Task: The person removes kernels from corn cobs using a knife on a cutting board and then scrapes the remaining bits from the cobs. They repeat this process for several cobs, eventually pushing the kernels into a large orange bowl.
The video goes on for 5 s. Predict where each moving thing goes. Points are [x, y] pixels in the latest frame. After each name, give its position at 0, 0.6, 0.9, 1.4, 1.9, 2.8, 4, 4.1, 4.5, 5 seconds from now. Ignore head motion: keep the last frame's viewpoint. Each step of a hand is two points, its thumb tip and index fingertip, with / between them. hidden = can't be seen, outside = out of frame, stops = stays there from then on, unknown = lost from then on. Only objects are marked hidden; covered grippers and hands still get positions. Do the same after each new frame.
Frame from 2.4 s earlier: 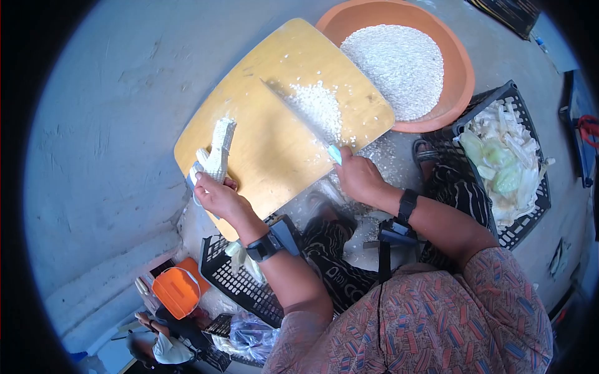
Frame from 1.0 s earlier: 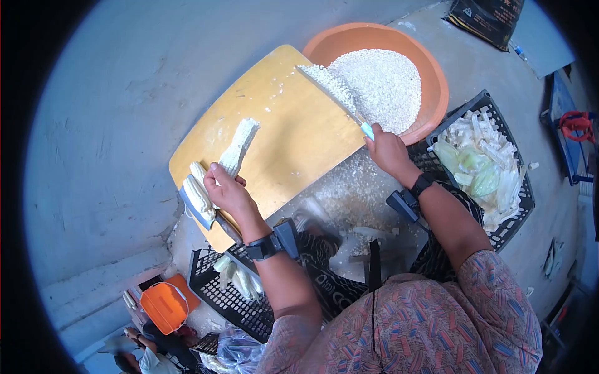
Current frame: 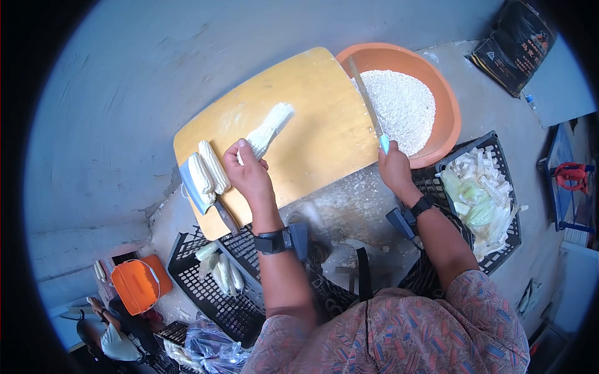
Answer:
large knife with light blue handle: [369, 105] [374, 101] [350, 105] [322, 104] [306, 122] [298, 142] [288, 134] [287, 133] [298, 141] [287, 132]
white corn cob: [266, 132] [330, 146] [324, 151] [314, 129] [286, 136] [294, 142] stops
left hand: [239, 141]/[245, 145] [293, 140]/[291, 136] [292, 136]/[293, 129] [314, 131]/[313, 128] [284, 139]/[275, 138] [283, 134]/[281, 140] stops
right hand: [381, 151]/[390, 150] [390, 138]/[385, 146] [359, 139]/[359, 146] [331, 141]/[331, 139] [344, 165]/[345, 152] [338, 189]/[345, 184] [329, 176]/[328, 169] [327, 175]/[327, 168] [344, 185]/[344, 178] [326, 170]/[326, 168]

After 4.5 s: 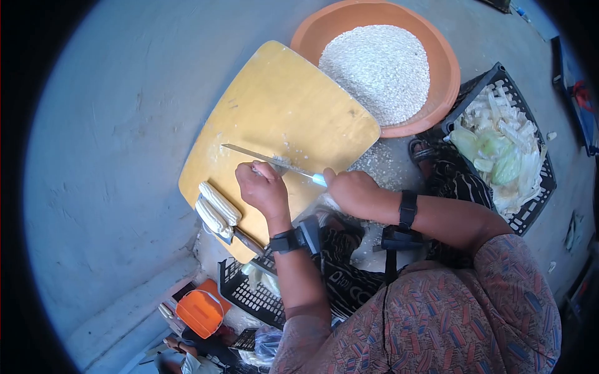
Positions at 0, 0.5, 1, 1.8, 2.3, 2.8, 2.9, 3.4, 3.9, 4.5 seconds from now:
large knife with light blue handle: [275, 163] [264, 153] [268, 154] [269, 156] [271, 149] [280, 151] [279, 150] [283, 141] [273, 172] [269, 159]
left hand: [257, 163]/[258, 170] [259, 165]/[260, 170] [258, 172]/[250, 174] [259, 161]/[261, 167] [264, 159]/[264, 165] [262, 159]/[263, 165] [263, 160]/[264, 165] [255, 169]/[246, 179] [260, 175]/[253, 172] [264, 166]/[264, 168]
right hand: [338, 190]/[337, 182] [317, 177]/[318, 173] [316, 182]/[318, 175] [334, 190]/[330, 179] [322, 176]/[322, 170] [333, 180]/[331, 176] [329, 177]/[328, 175] [325, 177]/[330, 171] [338, 206]/[341, 194] [332, 190]/[332, 183]

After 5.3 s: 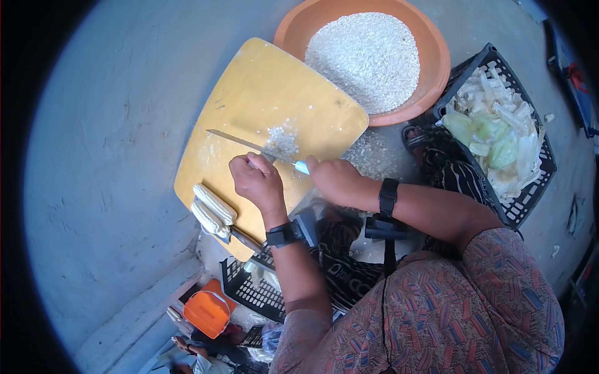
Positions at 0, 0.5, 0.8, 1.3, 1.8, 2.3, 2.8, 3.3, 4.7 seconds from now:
large knife with light blue handle: [259, 149] [258, 144] [262, 144] [268, 142] [260, 163] [259, 158] [263, 157] [269, 142] [268, 163]
left hand: [251, 155]/[252, 162] [251, 155]/[251, 161] [241, 158]/[243, 164] [237, 164]/[236, 170] [239, 167]/[240, 169] [245, 166]/[247, 169] [249, 167]/[251, 167] [248, 164]/[250, 165] [245, 162]/[248, 167]
right hand: [319, 177]/[318, 170] [309, 166]/[309, 161] [312, 173]/[313, 167] [312, 171]/[317, 165] [331, 197]/[329, 185] [325, 188]/[323, 179] [324, 184]/[324, 176] [318, 173]/[321, 166] [332, 198]/[335, 187]

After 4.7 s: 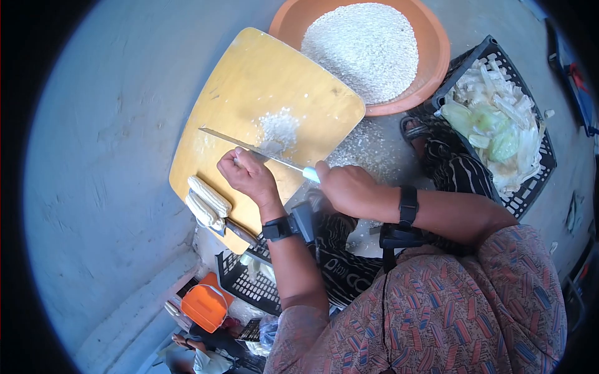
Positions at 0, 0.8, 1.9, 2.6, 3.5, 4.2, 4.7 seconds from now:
large knife with light blue handle: [261, 152] [264, 151] [265, 138] [259, 159] [268, 158] [262, 151] [257, 144]
white corn cob: [259, 153] [262, 155] [267, 154] [256, 164] [260, 165] [260, 166] [250, 169]
left hand: [238, 152]/[241, 157] [244, 152]/[247, 158] [250, 152]/[249, 158] [240, 167]/[236, 163] [246, 163]/[242, 169] [244, 167]/[241, 172] [229, 175]/[225, 179]
right hand: [327, 189]/[330, 177] [333, 182]/[332, 176] [317, 167]/[318, 163] [326, 192]/[324, 181] [329, 194]/[327, 183] [314, 177]/[315, 173] [310, 172]/[310, 166]

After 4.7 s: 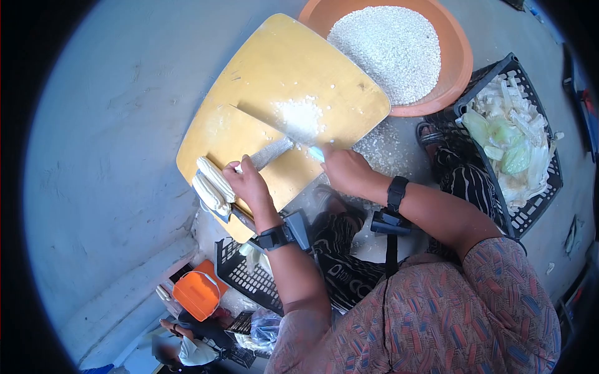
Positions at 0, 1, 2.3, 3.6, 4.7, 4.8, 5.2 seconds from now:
large knife with light blue handle: [278, 129] [278, 128] [275, 131] [280, 132] [282, 119] [278, 102] [314, 57]
white corn cob: [266, 154] [268, 144] [260, 149] [269, 149] [253, 148] [260, 141] [306, 115]
left hand: [244, 158]/[239, 162] [263, 142]/[257, 144] [247, 149]/[245, 158] [255, 147]/[254, 158] [218, 167]/[236, 165] [221, 160]/[243, 157] [263, 130]/[285, 123]
right hand: [329, 164]/[329, 158] [330, 164]/[335, 157] [322, 162]/[328, 151] [328, 163]/[334, 155] [317, 156]/[327, 146] [305, 145]/[319, 145] [323, 71]/[328, 90]

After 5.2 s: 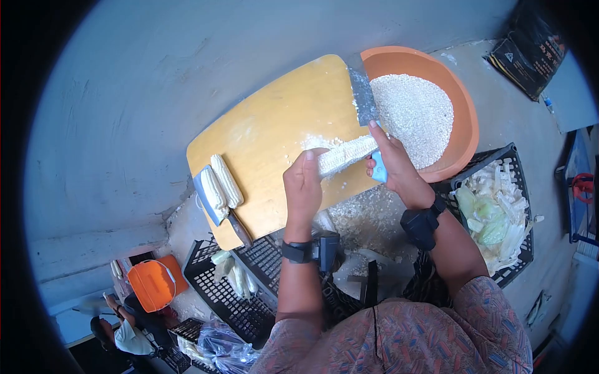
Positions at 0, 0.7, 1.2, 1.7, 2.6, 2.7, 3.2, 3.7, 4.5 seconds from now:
large knife with light blue handle: [366, 110] [395, 105] [380, 110] [373, 115] [345, 93] [336, 94] [312, 117] [317, 113] [376, 91]
white corn cob: [344, 154] [355, 133] [339, 135] [335, 138] [319, 144] [315, 147] [298, 152] [306, 157] [342, 155]
left hand: [309, 153]/[325, 154] [320, 137]/[326, 126] [299, 141]/[304, 132] [302, 144]/[299, 131] [287, 142]/[286, 126] [285, 143]/[283, 126] [290, 138]/[280, 125] [297, 142]/[294, 129] [331, 171]/[321, 156]
right hand: [370, 125]/[365, 140] [385, 115]/[382, 122] [372, 125]/[367, 128] [366, 130]/[364, 135] [339, 156]/[349, 133] [336, 163]/[346, 139] [331, 170]/[339, 156] [339, 160]/[340, 155] [369, 137]/[372, 125]

